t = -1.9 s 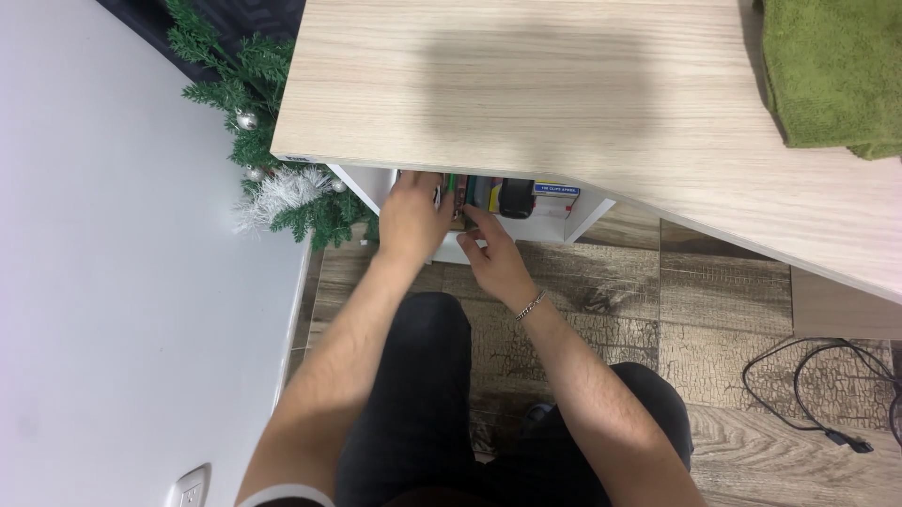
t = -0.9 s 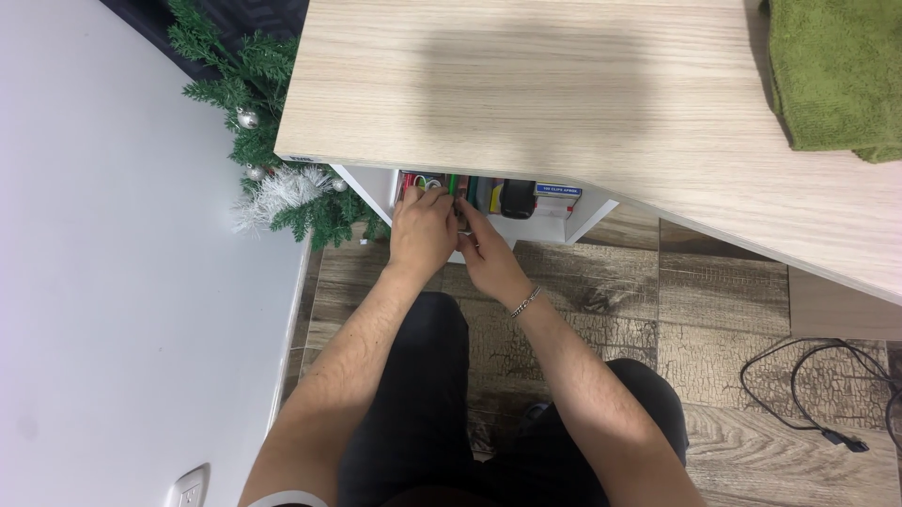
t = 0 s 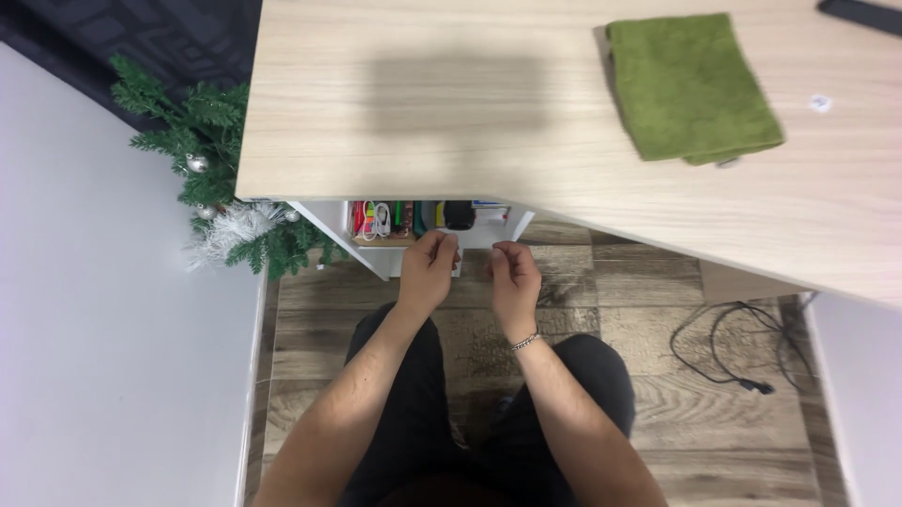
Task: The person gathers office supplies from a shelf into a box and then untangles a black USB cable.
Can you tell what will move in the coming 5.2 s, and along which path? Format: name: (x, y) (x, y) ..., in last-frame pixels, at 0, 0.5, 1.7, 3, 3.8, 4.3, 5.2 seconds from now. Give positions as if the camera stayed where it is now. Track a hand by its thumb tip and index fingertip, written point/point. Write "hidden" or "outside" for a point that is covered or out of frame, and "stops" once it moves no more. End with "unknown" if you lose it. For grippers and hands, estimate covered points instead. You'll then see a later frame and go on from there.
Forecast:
small blue and yellow box: (489, 204) hidden hidden hidden hidden (486, 196) (490, 235)
left hand: (449, 238)/(458, 250) (447, 278)/(460, 295) outside (404, 439)/(404, 436) (469, 216)/(464, 205) (478, 206)/(473, 180) (479, 253)/(481, 242)
right hand: (497, 252)/(492, 248) (542, 297)/(534, 302) unknown

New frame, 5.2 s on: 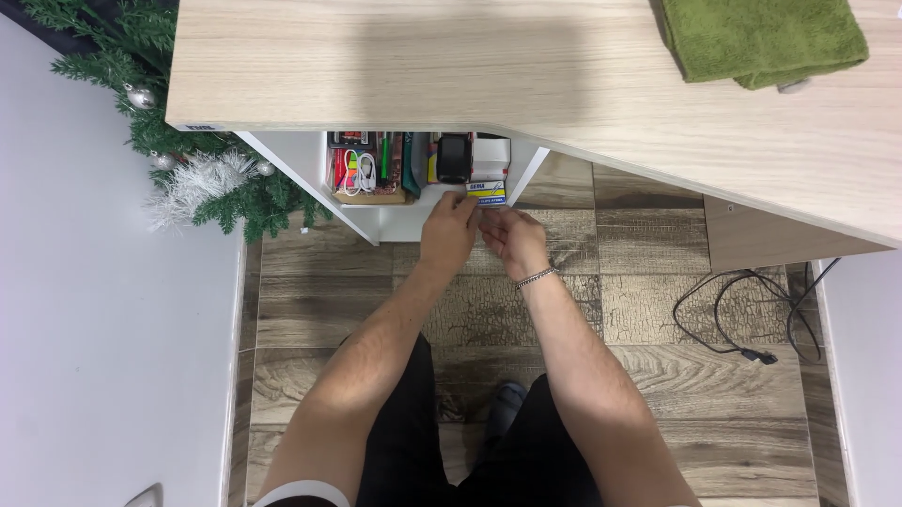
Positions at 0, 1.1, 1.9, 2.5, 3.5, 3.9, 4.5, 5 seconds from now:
small white box: (490, 152) (490, 152) (490, 152) (490, 152) (490, 189) stops
left hand: (475, 210)/(477, 198) (467, 208)/(472, 201) (466, 206)/(472, 200) (458, 208)/(459, 194) (479, 203)/(487, 183) (477, 204)/(488, 185) (468, 219)/(474, 205) (466, 225)/(471, 210)

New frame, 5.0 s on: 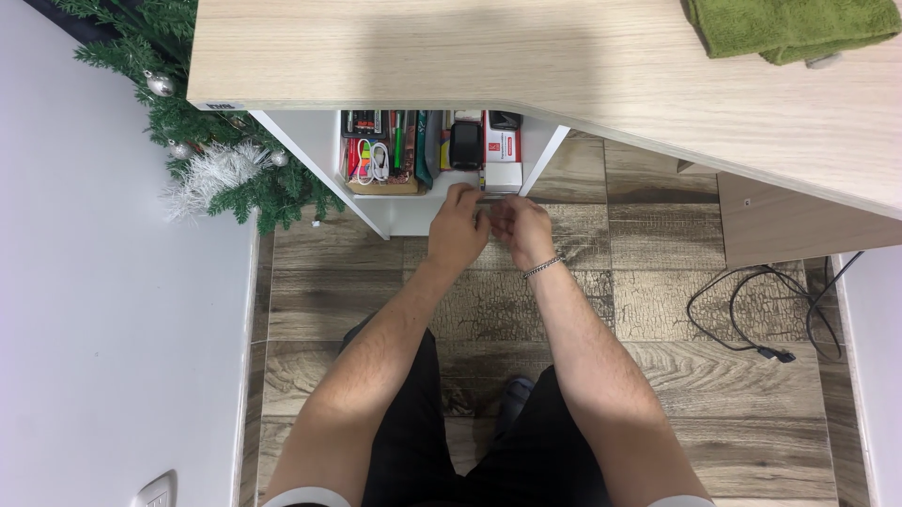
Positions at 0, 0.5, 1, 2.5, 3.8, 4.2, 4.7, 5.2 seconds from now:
left hand: (480, 212)/(484, 197) (472, 200)/(468, 187) (480, 185)/(465, 149) outside/(743, 89) unknown

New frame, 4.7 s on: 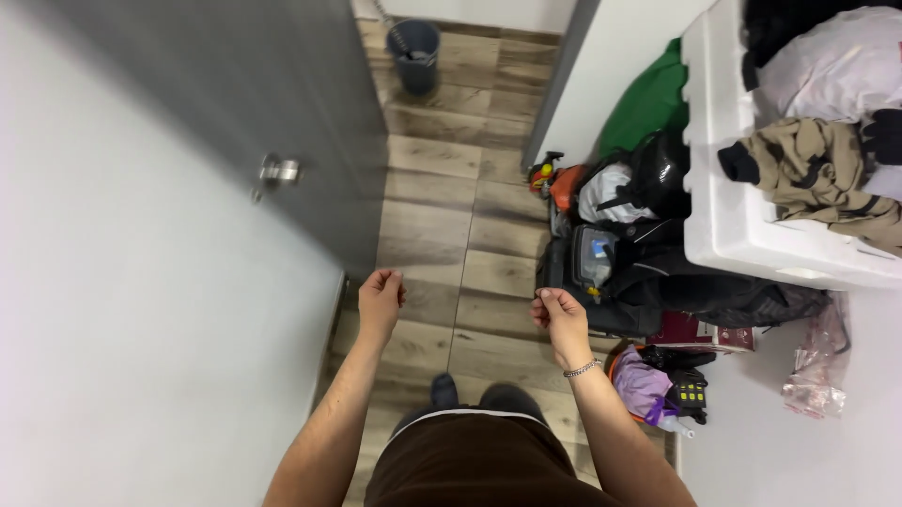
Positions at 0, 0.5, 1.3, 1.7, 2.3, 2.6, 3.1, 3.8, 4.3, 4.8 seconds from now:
left hand: (398, 278)/(404, 284) (424, 135)/(427, 146) outside outside outside outside outside outside outside outside
right hand: (545, 295)/(538, 295) (561, 162)/(555, 163) outside outside outside outside outside outside outside outside

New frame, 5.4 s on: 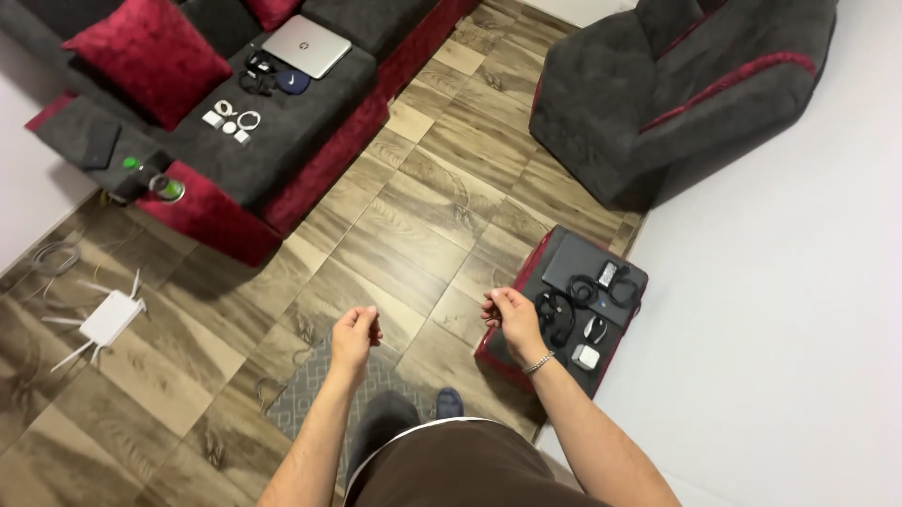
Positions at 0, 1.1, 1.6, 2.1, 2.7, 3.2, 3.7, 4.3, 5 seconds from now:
left hand: (373, 308)/(376, 316) (370, 53)/(370, 64) outside outside outside outside outside outside outside
right hand: (494, 291)/(485, 294) (477, 78)/(470, 82) outside outside outside outside outside outside outside

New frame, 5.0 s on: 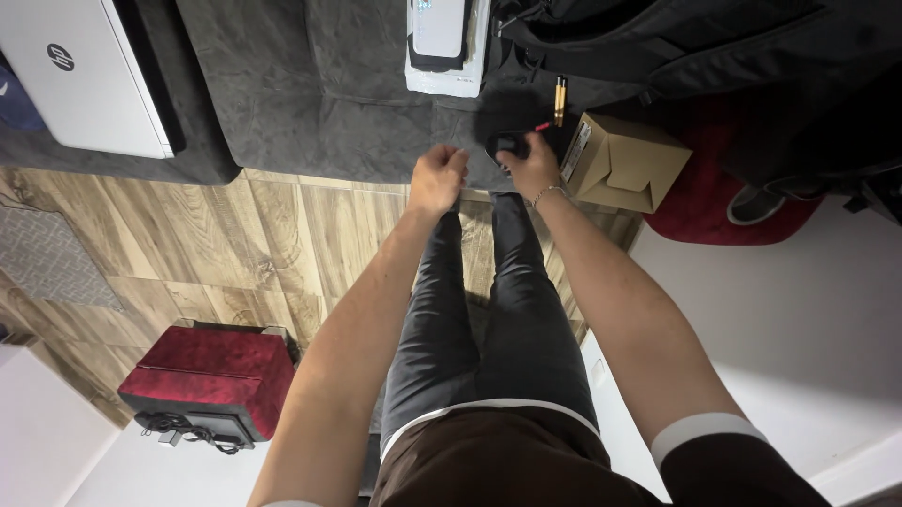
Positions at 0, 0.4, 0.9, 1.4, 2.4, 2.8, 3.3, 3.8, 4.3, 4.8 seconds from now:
coiled black cable with charger: (510, 144) (468, 119) (450, 55) outside (437, 117) (449, 154) (485, 193) (515, 226) (537, 236) (521, 248)
stack of phone cases on white packet: (445, 39) (445, 39) (445, 39) (458, 19) (448, 138) (456, 171) (486, 209) (512, 241) (534, 250) (524, 259)
thin orange and black tool: (560, 100) (560, 100) (560, 100) (560, 100) (560, 100) (549, 111) (557, 185) (565, 255) (582, 257) (594, 275)
small brown cardboard box: (624, 163) (624, 163) (624, 163) (624, 163) (624, 163) (624, 163) (624, 163) (616, 170) (620, 170) (591, 181)
left hand: (462, 153)/(467, 163) (480, 130)/(465, 129) (438, 56)/(441, 55) (432, 3)/outside (474, 120)/(443, 103) (479, 164)/(456, 134) (508, 213)/(490, 174) (534, 249)/(514, 205) (563, 255)/(536, 216) (554, 264)/(525, 222)
right hand: (498, 156)/(524, 142) (462, 135)/(471, 122) (448, 66)/(455, 67) (463, 14)/outside (520, 128)/(519, 126) (544, 142)/(566, 123) (570, 216)/(570, 209) (601, 207)/(591, 212) (619, 201)/(602, 209) (600, 201)/(590, 206)

